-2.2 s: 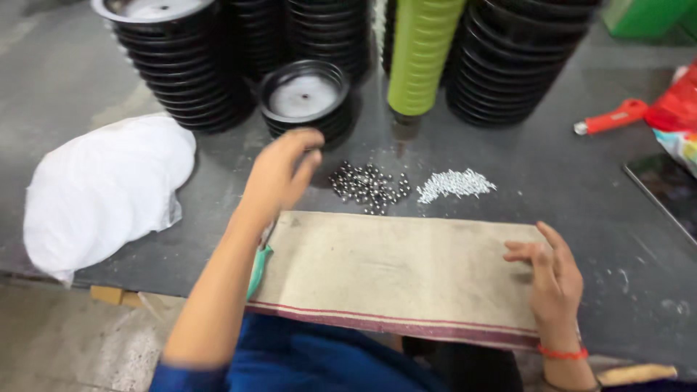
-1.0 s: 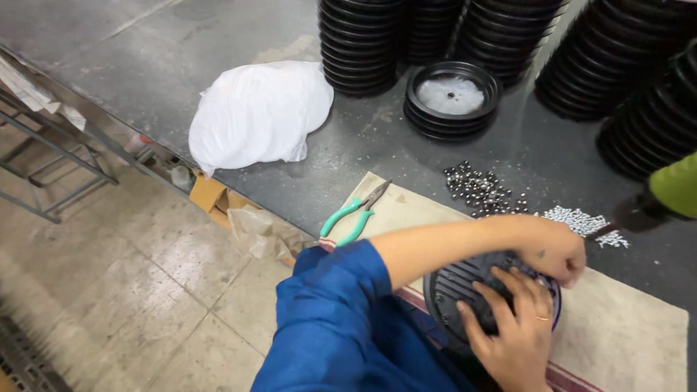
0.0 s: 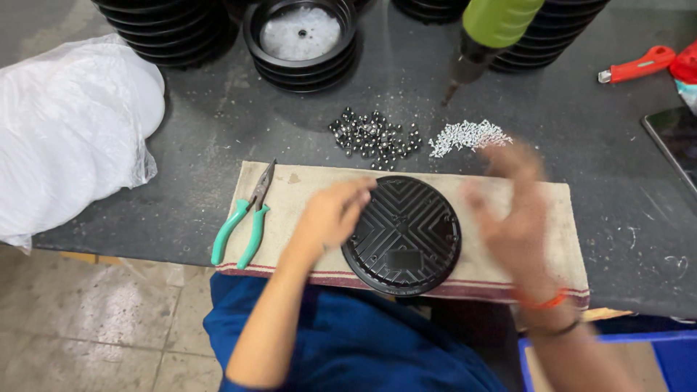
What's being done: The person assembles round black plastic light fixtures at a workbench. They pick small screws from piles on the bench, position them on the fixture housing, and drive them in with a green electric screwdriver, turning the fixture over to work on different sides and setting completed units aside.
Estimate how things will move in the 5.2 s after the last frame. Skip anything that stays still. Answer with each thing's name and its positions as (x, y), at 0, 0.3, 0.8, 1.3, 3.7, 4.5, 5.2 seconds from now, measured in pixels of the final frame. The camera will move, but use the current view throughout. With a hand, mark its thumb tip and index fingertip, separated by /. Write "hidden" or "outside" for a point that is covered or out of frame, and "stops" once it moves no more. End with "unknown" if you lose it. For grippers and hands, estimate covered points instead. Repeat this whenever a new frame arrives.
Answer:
green electric screwdriver: (499, 22) (529, 38) (563, 143) (553, 146) (559, 139) (586, 129) (588, 120)
small dark metal clip: hidden hidden hidden hidden hidden (347, 156) (403, 216)
left hand: (361, 198)/(371, 182) (350, 144)/(335, 151) (350, 156)/(343, 151) (347, 149)/(347, 139) outside (345, 162)/(345, 157) (401, 221)/(400, 211)
right hand: (462, 179)/(487, 137) (587, 8)/outside (477, 170)/(487, 147) (456, 171)/(475, 155) (519, 141)/(535, 132) (493, 158)/(510, 140) (475, 163)/(494, 146)

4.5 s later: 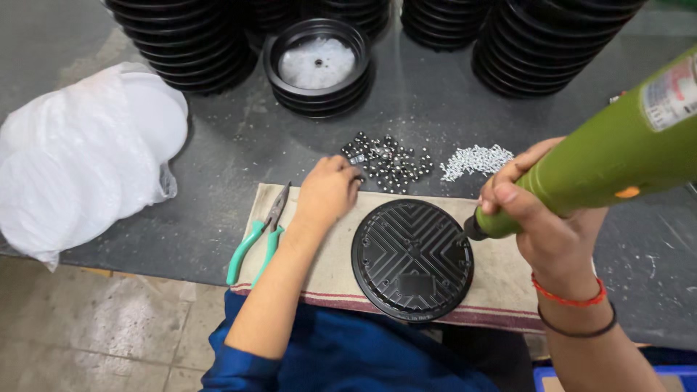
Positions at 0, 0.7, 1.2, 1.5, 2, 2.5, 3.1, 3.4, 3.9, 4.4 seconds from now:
green electric screwdriver: (599, 158) (596, 159) (587, 154) (581, 154) (559, 159) (547, 158) (540, 156) (537, 158) (537, 166) (522, 171)
small dark metal clip: (358, 176) (414, 238) (413, 238) (416, 240) stops
left hand: (357, 182)/(357, 177) (412, 243)/(411, 233) (408, 244)/(411, 235) (409, 251)/(415, 242) (409, 249)/(413, 240) (410, 251)/(414, 244) (410, 252)/(413, 246) (411, 253)/(412, 247) (389, 229)/(388, 212) (386, 229)/(388, 213)
right hand: (504, 185)/(522, 168) (487, 190)/(506, 173) (471, 193)/(493, 176) (471, 193)/(492, 175) (458, 197)/(478, 182) (459, 196)/(479, 183) (452, 201)/(473, 185) (451, 200)/(473, 184) (462, 195)/(481, 180) (464, 196)/(483, 181)

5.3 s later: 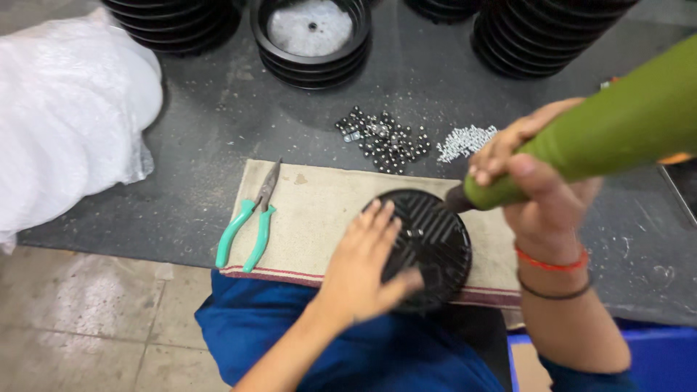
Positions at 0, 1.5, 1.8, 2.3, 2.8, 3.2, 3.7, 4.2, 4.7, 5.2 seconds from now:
round black plastic fixture housing: (414, 249) (394, 220) stops
green electric screwdriver: (599, 136) (558, 116) stops
white round diffuser disc: hidden hidden hidden (138, 83) (197, 104) (229, 105) (251, 100) (270, 92) (402, 253) (429, 266)
plastic bag of white discs: (74, 120) (39, 129) (40, 128) (32, 127) (37, 129) (46, 123) stops
left hand: (411, 278)/(392, 224) (159, 66)/(112, 50) (218, 89)/(151, 59) (180, 83)/(89, 59) (166, 72)/(83, 66) (251, 101)/(173, 69) (279, 122)/(192, 60) (241, 66)/(216, 61) (368, 284)/(375, 257) (411, 288)/(425, 279)
right hand: (520, 161)/(534, 136) (489, 174)/(492, 171) (492, 179)/(496, 174) (495, 186)/(493, 182) (485, 192)/(486, 182) (478, 186)/(479, 179) (474, 186)/(474, 180) (476, 189)/(477, 183) (450, 255)/(472, 221) (455, 273)/(463, 251)

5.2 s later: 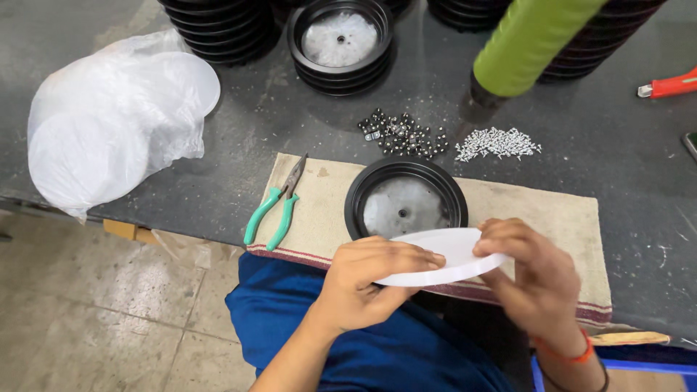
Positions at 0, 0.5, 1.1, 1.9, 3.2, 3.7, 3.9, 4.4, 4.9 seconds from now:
round black plastic fixture housing: (405, 210) (405, 210) (423, 202) (441, 250) (446, 273) (441, 275) (443, 274) (467, 224) (484, 216)
white round diffuser disc: (438, 257) (438, 251) (445, 246) (459, 270) hidden hidden hidden (477, 240) (489, 235)
left hand: (419, 277)/(431, 268) (427, 278)/(436, 265) (402, 211)/(405, 186) (435, 293)/(434, 234) (422, 307)/(453, 262) (450, 303)/(451, 257) (451, 303)/(447, 257) (472, 245)/(461, 195) (493, 232)/(480, 189)
right hand: (466, 268)/(473, 244) (474, 270)/(478, 251) (481, 258)/(491, 241) (453, 270)/(486, 250) (460, 286)/(472, 251) (456, 287)/(472, 257) (456, 288)/(473, 255) (480, 170)/(476, 160) (486, 164)/(482, 156)

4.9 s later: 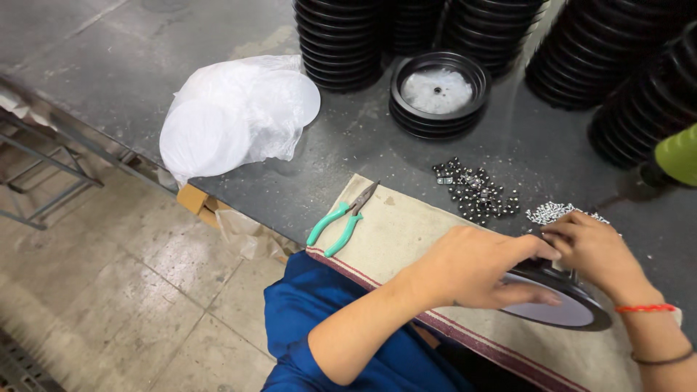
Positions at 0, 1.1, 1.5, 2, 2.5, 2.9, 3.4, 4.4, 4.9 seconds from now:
round black plastic fixture housing: (544, 289) (505, 310) (503, 303) (523, 299) (523, 295) (525, 296) (527, 293) (437, 261) (494, 314)
green electric screwdriver: (675, 161) (675, 161) (675, 161) outside outside outside outside (645, 121) (645, 121)
white round diffuser disc: (547, 309) hidden hidden hidden (526, 309) (528, 310) (533, 310) (435, 264) hidden
small silver screw: hidden (528, 310) (526, 310) (529, 305) (531, 299) (533, 300) (537, 297) hidden hidden
left hand: (552, 307)/(546, 260) (507, 339)/(515, 285) (509, 332)/(514, 280) (514, 322)/(513, 271) (518, 319)/(512, 265) (521, 321)/(516, 269) (524, 317)/(519, 264) (378, 246)/(397, 225) (472, 330)/(496, 281)
right hand: (550, 239)/(547, 230) (547, 338)/(535, 315) (564, 341)/(537, 318) (654, 139)/(696, 122) outside outside outside (470, 302)/(517, 259) (500, 334)/(515, 296)

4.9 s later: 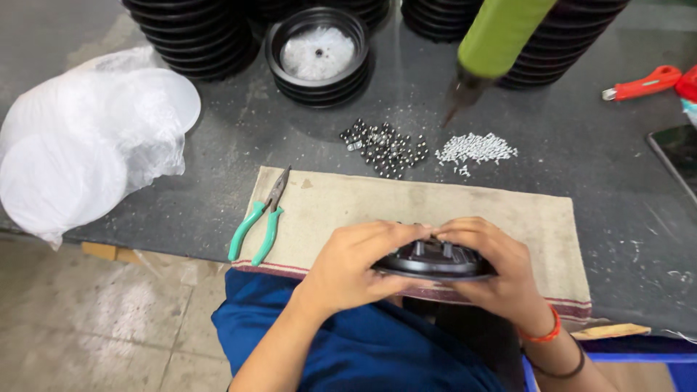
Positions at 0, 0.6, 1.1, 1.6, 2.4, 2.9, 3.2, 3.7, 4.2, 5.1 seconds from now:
round black plastic fixture housing: (430, 259) (443, 264) (444, 241) (443, 252) (447, 234) (450, 228) stops
green electric screwdriver: (499, 35) (499, 35) (499, 35) (499, 35) (499, 35) (639, 88) (642, 106) (637, 106) (640, 106) (625, 133)
small silver screw: hidden hidden (461, 177) (459, 192) (450, 237) (456, 227) (457, 225) (458, 224) (457, 223) (453, 230)
left hand: (415, 282)/(422, 230) (426, 283)/(432, 240) (441, 267)/(428, 218) (432, 276)/(434, 231) (443, 259)/(434, 213) (450, 249)/(438, 204) (453, 248)/(440, 203) (453, 246)/(440, 201) (452, 243)/(437, 199) (443, 250)/(432, 205)
right hand: (442, 272)/(444, 236) (451, 288)/(454, 243) (464, 182)/(469, 177) (492, 255)/(476, 244) (528, 117)/(551, 85) (587, 110)/(588, 82) (572, 137)/(573, 106) (554, 139)/(571, 103) (544, 151)/(562, 111) (514, 185)/(550, 129)

